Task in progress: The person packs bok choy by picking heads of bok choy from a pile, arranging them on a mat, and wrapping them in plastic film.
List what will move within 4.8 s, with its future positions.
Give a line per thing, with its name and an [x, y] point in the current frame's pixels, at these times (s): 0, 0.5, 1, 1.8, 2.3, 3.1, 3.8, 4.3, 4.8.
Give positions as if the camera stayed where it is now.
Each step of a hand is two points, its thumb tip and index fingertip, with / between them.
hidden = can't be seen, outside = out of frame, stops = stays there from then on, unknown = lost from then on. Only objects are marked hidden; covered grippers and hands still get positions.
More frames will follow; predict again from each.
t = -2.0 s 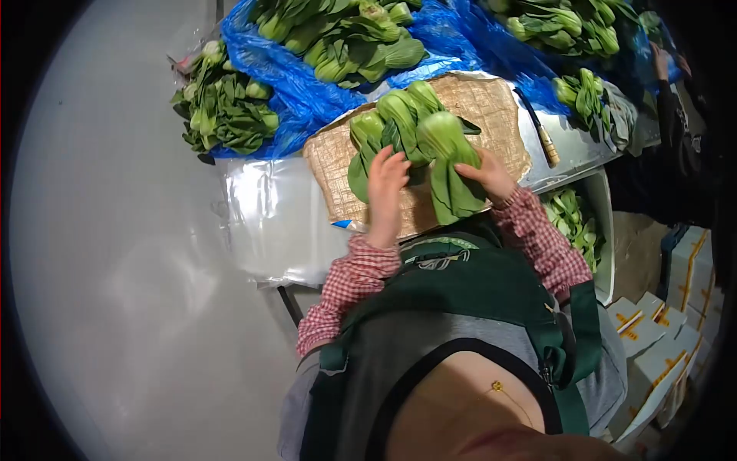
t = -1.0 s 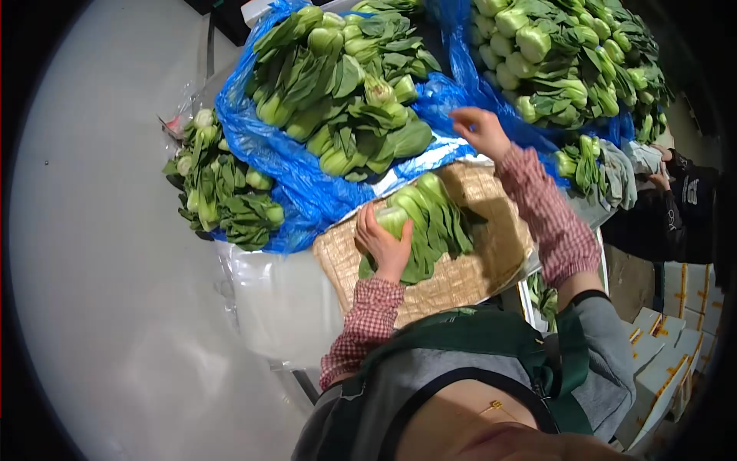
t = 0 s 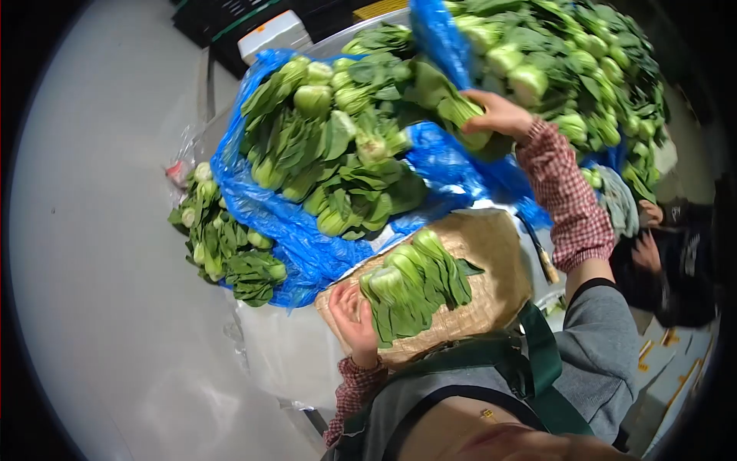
head of bok choy: [451, 106] [546, 265] [591, 349] [577, 348] [574, 335] [577, 364] [588, 359] [573, 338] [575, 346]
left hand: [365, 301]/[339, 284] [537, 303]/[527, 272] [576, 330]/[584, 325] [595, 344]/[602, 320] [599, 332]/[602, 304] [596, 340]/[589, 336] [622, 356]/[617, 348] [593, 356]/[602, 344] [599, 340]/[593, 342]
right hand: [465, 129]/[459, 93] [542, 296]/[542, 265] [596, 347]/[601, 335] [605, 342]/[615, 329] [606, 324]/[613, 315] [595, 360]/[601, 327] [609, 364]/[624, 348] [607, 360]/[607, 349] [598, 349]/[606, 319]

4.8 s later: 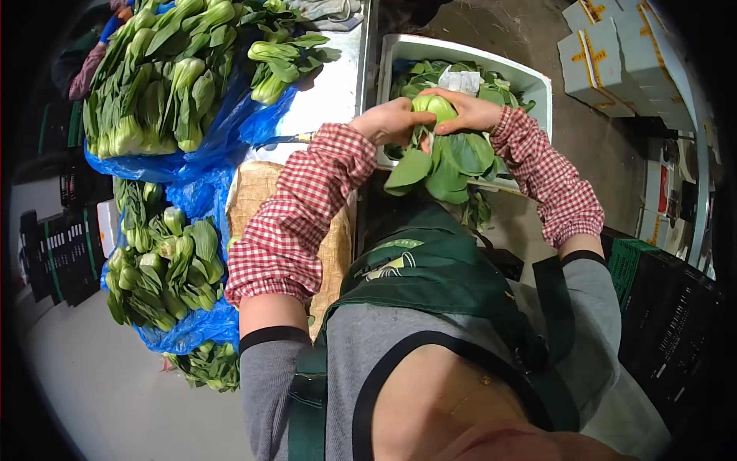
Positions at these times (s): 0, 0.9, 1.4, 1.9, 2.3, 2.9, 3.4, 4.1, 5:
tan woven wrapping mat: [253, 202] [253, 202] [253, 202] [253, 202] [253, 202] [322, 264] [311, 312] [268, 293] [273, 282]
bunch of bok choy: [246, 262] [246, 262] [246, 262] [250, 296] [244, 293] [272, 271] [258, 306] [236, 298] [192, 263]
head of bok choy: [260, 288] [260, 288] [260, 288] [256, 296] [262, 294] [272, 292] [260, 310] hidden hidden
head of bok choy: [447, 141] [380, 149] [312, 221] [267, 251] [278, 254] [277, 250] [259, 275] hidden hidden
clear plastic bag: [290, 384] [290, 384] [290, 384] [290, 384] [290, 384] [290, 384] [290, 384] [290, 384] [311, 399]
left hand: [433, 119]/[434, 127] [323, 126]/[350, 110] [251, 274]/[252, 248] [248, 297]/[232, 314] [248, 297]/[236, 318] [283, 346]/[277, 362] [260, 335]/[263, 337] [268, 294]/[259, 294] [291, 426]/[290, 418]
right hand: [437, 131]/[415, 94] [361, 113]/[351, 83] [286, 270]/[254, 239] [251, 291]/[222, 273] [254, 294]/[227, 273] [258, 174]/[267, 158] [234, 279]/[205, 287] [244, 308]/[245, 297] [218, 256]/[230, 246]

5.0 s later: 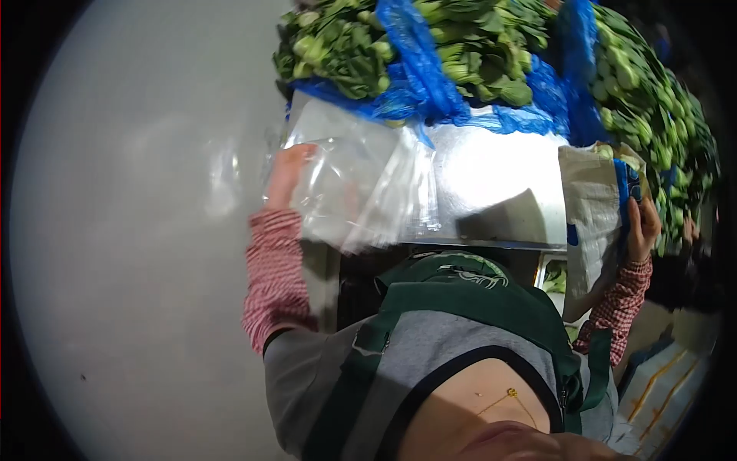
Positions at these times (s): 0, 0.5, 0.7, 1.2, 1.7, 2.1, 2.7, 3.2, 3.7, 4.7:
tan woven wrapping mat: [597, 219] [613, 253] [614, 257] [578, 230] [545, 224] [539, 221] [533, 228] [552, 203] [551, 208] [553, 211]
bunch of bok choy: [610, 153] [654, 208] [651, 214] [595, 197] [527, 196] [510, 202] [535, 191] hidden hidden hidden
clear plastic bag: [351, 184] [453, 166] [478, 173] [490, 179] [497, 179] [509, 175] [508, 176] [518, 180] [523, 185] [527, 181]
left hand: [303, 150]/[312, 149] [486, 152]/[489, 146] [509, 172]/[508, 160] [505, 178]/[504, 174] [520, 166]/[517, 151] [539, 159]/[532, 151] [540, 169]/[539, 164] [560, 158]/[562, 153] [554, 166]/[558, 168] [570, 181]/[582, 182]
right hand: [630, 198]/[635, 212] [650, 252]/[647, 268] [646, 253]/[645, 268] [593, 229]/[601, 239] [525, 233]/[530, 232] [514, 242]/[515, 238] [538, 218]/[542, 217] [531, 218]/[532, 216] [522, 225]/[523, 222] [533, 219]/[535, 217]

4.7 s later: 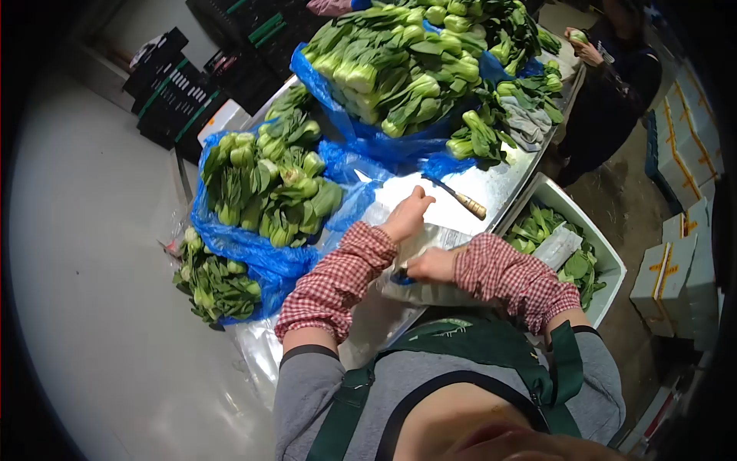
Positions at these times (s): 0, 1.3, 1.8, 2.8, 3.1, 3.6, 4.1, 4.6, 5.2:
tan woven wrapping mat: [426, 254] [424, 272] [422, 265] [384, 269] [371, 254] [319, 239] [419, 94] [372, 233] [402, 212]
bunch of bok choy: hidden [398, 248] [405, 224] hidden hidden [379, 282] [374, 260] [282, 358] [334, 269]
clear plastic bag: [391, 254] [360, 274] [407, 246] [392, 266] [377, 268] [382, 267] [380, 246] [284, 358] [333, 259]
left hand: [418, 212]/[426, 199] [375, 274]/[362, 261] [394, 274]/[390, 251] [402, 279]/[412, 268] [321, 284]/[355, 267] [361, 279]/[317, 251] [345, 268]/[330, 249] [231, 376]/[242, 368] [275, 277]/[285, 271]
right hand: [418, 280]/[418, 276] [413, 261]/[419, 257] [418, 243]/[423, 242] [360, 217]/[364, 213] [327, 240]/[338, 228] [299, 239]/[301, 235] [440, 112]/[409, 105] [411, 271]/[387, 268] [353, 229]/[326, 197]

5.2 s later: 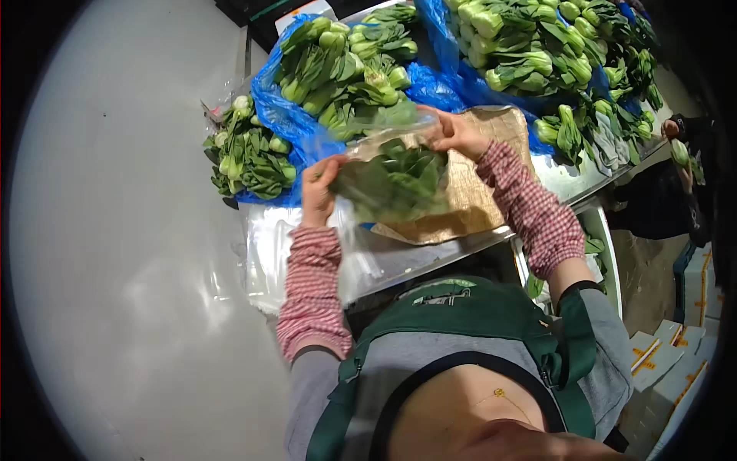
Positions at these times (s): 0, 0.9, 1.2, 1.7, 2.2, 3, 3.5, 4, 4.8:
bunch of bok choy: [394, 179] [434, 170] [434, 170] [434, 170] [434, 170] [434, 170] [426, 171] [429, 173] [433, 174]
clear plastic bag: [391, 171] [437, 183] [437, 183] [437, 183] [437, 183] [432, 188] [428, 178] [430, 175] [433, 174]
left hand: [332, 160]/[344, 159] [406, 254]/[423, 240] [460, 204]/[473, 183] unknown
right hand: [436, 146]/[417, 106] [511, 202]/[500, 196] [473, 238]/[466, 232] [473, 232]/[473, 228] [575, 284]/[575, 285] [494, 205]/[486, 207] [480, 168]/[475, 176] [460, 153]/[472, 159] [478, 127]/[481, 121]

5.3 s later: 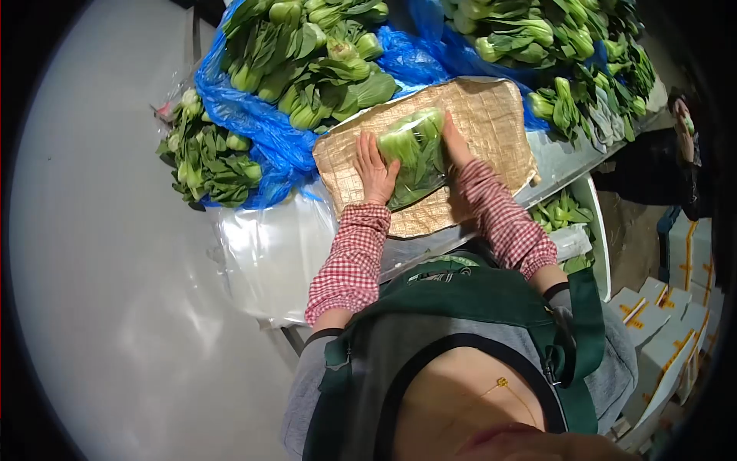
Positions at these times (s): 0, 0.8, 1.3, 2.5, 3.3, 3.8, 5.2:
bunch of bok choy: [411, 158] [531, 123] [617, 95] [594, 76] stops
clear plastic bag: [411, 158] [534, 119] [617, 95] [594, 76] stops
head of bok choy: hidden hidden hidden [192, 102] [199, 73] [119, 173] [661, 273]
left hand: [400, 159]/[371, 134] [510, 79]/[509, 77] [699, 123]/[715, 225] [297, 280]/[302, 217] [369, 213]/[361, 186] [282, 181]/[283, 169] [557, 192]/[557, 184]
right hand: [439, 124]/[443, 109] [547, 147]/[553, 129] [629, 83]/[641, 66] [393, 254]/[377, 226] [259, 76]/[213, 86] [305, 117]/[268, 81] [616, 226]/[609, 208]

